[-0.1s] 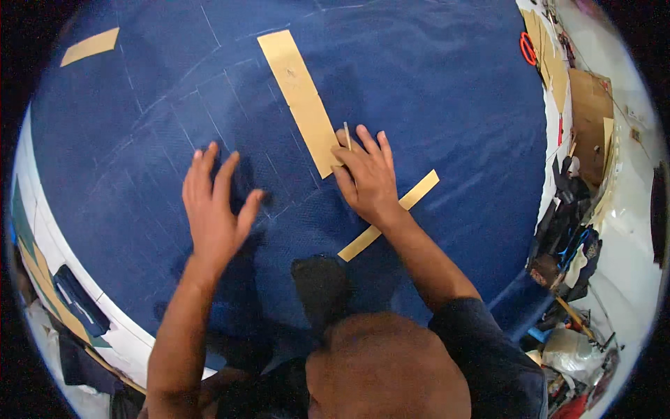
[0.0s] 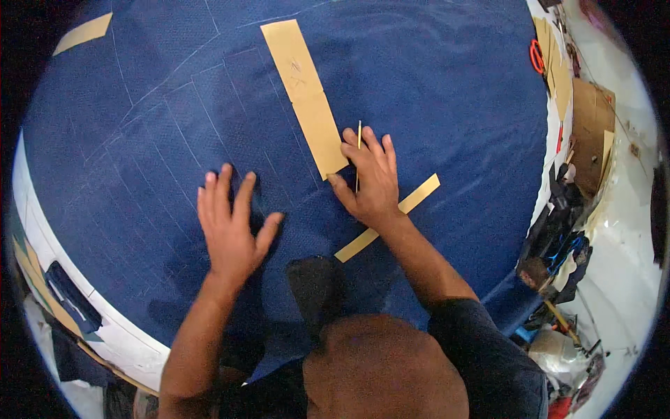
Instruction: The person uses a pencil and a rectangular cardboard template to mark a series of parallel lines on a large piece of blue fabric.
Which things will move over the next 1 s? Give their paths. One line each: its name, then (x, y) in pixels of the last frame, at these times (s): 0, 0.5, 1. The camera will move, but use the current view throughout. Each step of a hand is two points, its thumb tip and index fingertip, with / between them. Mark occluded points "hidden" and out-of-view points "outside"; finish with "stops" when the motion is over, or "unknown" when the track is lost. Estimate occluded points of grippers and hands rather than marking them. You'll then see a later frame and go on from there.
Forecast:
thin yellow pencil: (359, 153) (368, 166) (362, 144)
left hand: (270, 208)/(245, 170) (289, 216)/(262, 184) (290, 204)/(265, 172)
right hand: (333, 172)/(341, 143) (338, 186)/(349, 157) (333, 181)/(347, 145)

